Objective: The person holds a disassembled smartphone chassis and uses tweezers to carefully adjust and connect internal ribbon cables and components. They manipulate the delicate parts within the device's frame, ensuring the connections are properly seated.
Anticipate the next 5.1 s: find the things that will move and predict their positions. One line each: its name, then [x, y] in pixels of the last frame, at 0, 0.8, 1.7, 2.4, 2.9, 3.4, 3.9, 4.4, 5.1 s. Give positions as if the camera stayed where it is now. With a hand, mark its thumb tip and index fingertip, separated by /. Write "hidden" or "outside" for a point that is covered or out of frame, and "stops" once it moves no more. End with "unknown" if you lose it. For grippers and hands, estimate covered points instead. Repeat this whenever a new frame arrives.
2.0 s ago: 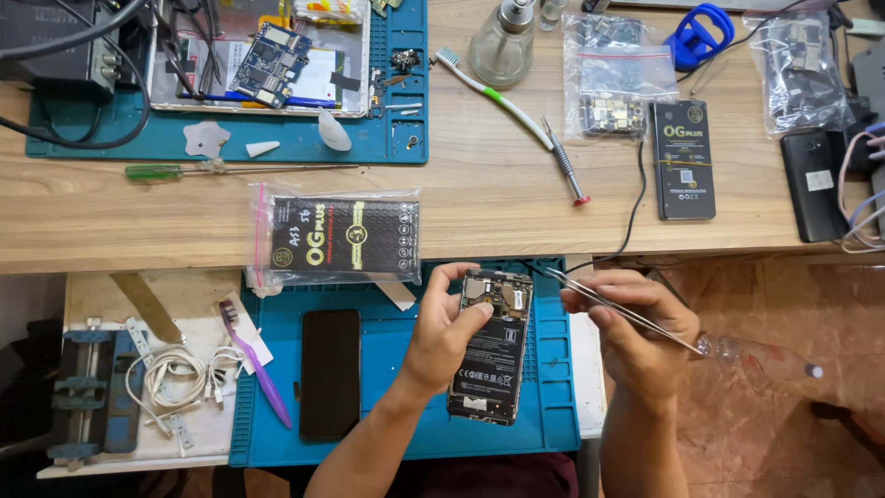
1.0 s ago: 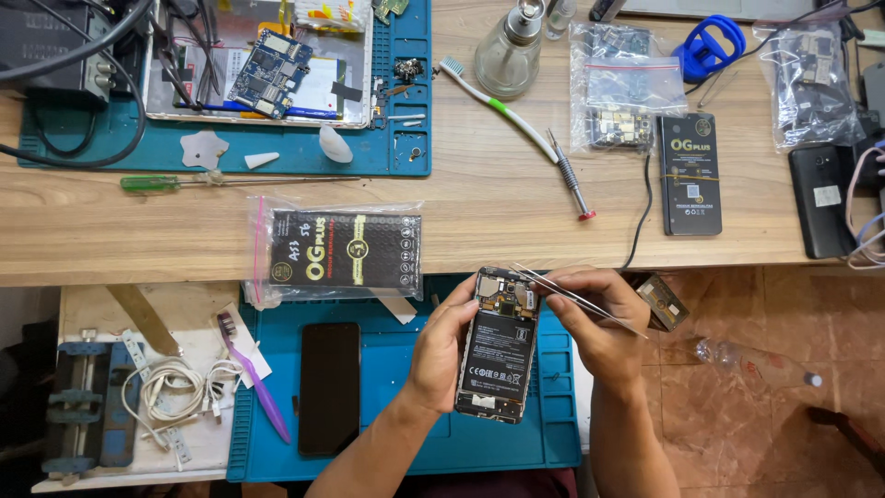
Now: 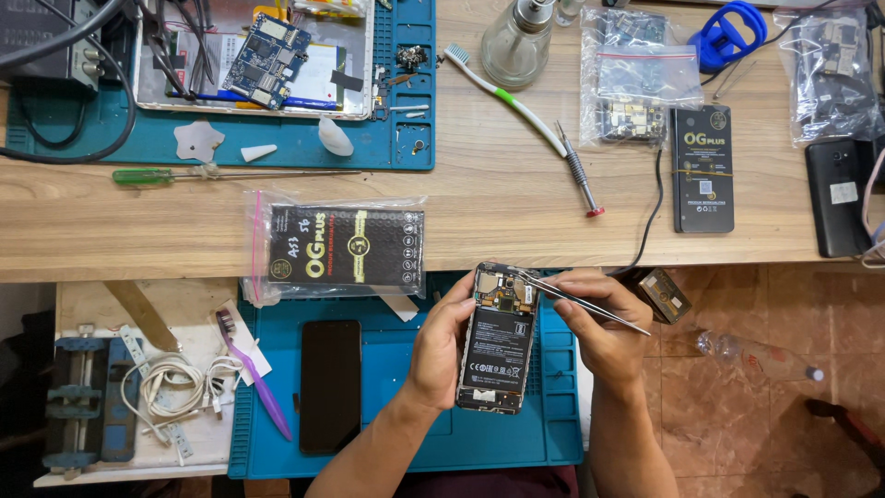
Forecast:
curved metal tweezers: [585, 303] [570, 313] [563, 323] [575, 320] [570, 324] [570, 329] [595, 331] [588, 323] [562, 316]
right hand: [558, 303]/[561, 289] [536, 314]/[545, 298] [537, 326]/[540, 317] [553, 317]/[554, 300] [539, 323]/[549, 316] [541, 325]/[546, 314] [568, 324]/[564, 320] [557, 316]/[560, 302] [539, 320]/[541, 300]

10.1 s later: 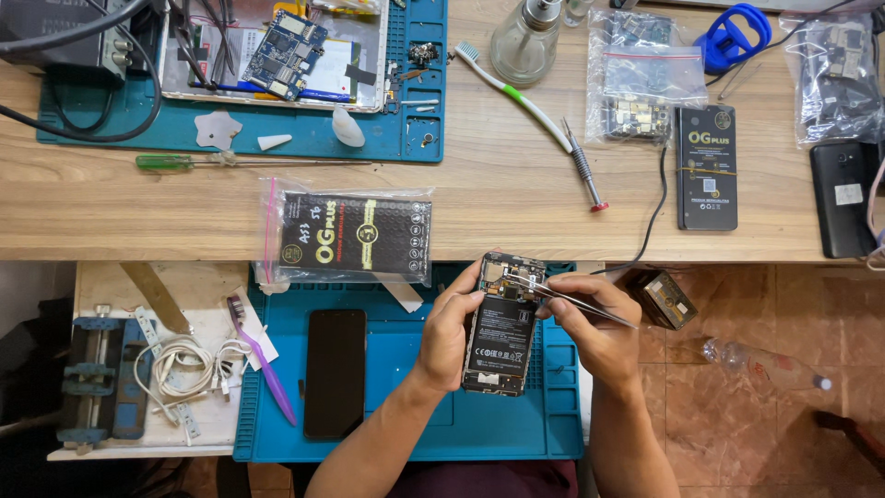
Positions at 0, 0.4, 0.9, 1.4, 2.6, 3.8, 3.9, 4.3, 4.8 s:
disassembled smartphone chassis: [503, 325] [507, 321] [501, 308] [487, 309] [498, 311] [499, 319] [499, 319] [503, 325] [504, 324]
curved metal tweezers: [571, 300] [582, 301] [622, 283] [610, 294] [587, 299] [589, 297] [590, 297] [593, 294] [610, 297]
left hand: [477, 293]/[494, 253] [479, 286]/[514, 262] [534, 338]/[464, 250] [471, 292]/[498, 252] [471, 280]/[497, 254] [473, 283]/[502, 256] [475, 283]/[505, 256] [482, 288]/[514, 260] [487, 288]/[520, 259]
right hand: [553, 301]/[553, 285] [566, 300]/[563, 282] [620, 288]/[618, 269] [603, 296]/[602, 278] [573, 300]/[570, 282] [573, 296]/[571, 281] [575, 295]/[573, 280] [581, 294]/[582, 276] [611, 287]/[592, 274]

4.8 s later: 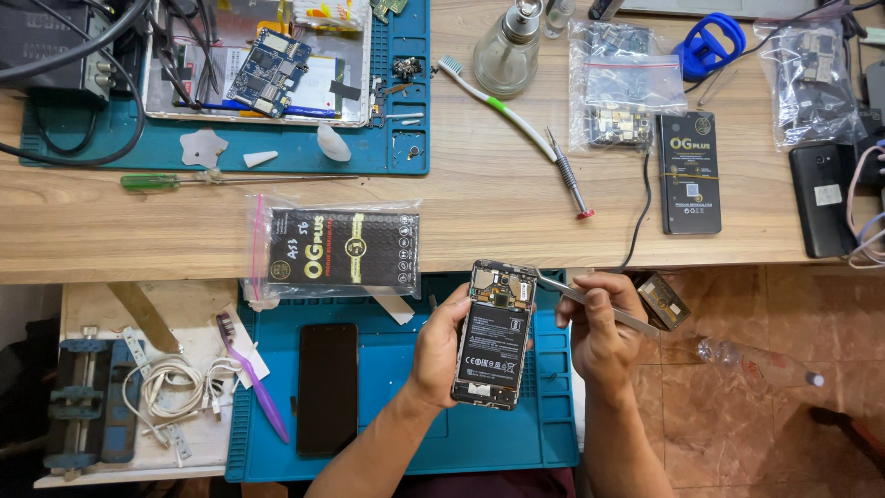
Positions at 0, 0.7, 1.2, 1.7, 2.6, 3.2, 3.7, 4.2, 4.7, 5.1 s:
curved metal tweezers: [597, 304] [596, 275] [531, 304] [556, 296] [528, 299] [507, 315] [504, 318] [503, 321] [529, 313] [544, 319]
left hand: [476, 299]/[508, 269] [470, 297]/[503, 267] [467, 299]/[497, 271] [462, 298]/[494, 269] [466, 299]/[492, 274] [491, 310]/[497, 282] [492, 308]/[495, 280] [494, 310]/[495, 282] [495, 315]/[505, 286] [495, 314]/[506, 281]
right hand: [598, 294]/[580, 282] [607, 297]/[606, 266] [530, 310]/[532, 299] [542, 316]/[556, 284] [532, 307]/[531, 294] [517, 329]/[520, 317] [514, 330]/[517, 322] [516, 336]/[515, 324] [550, 320]/[542, 318] [554, 323]/[545, 328]

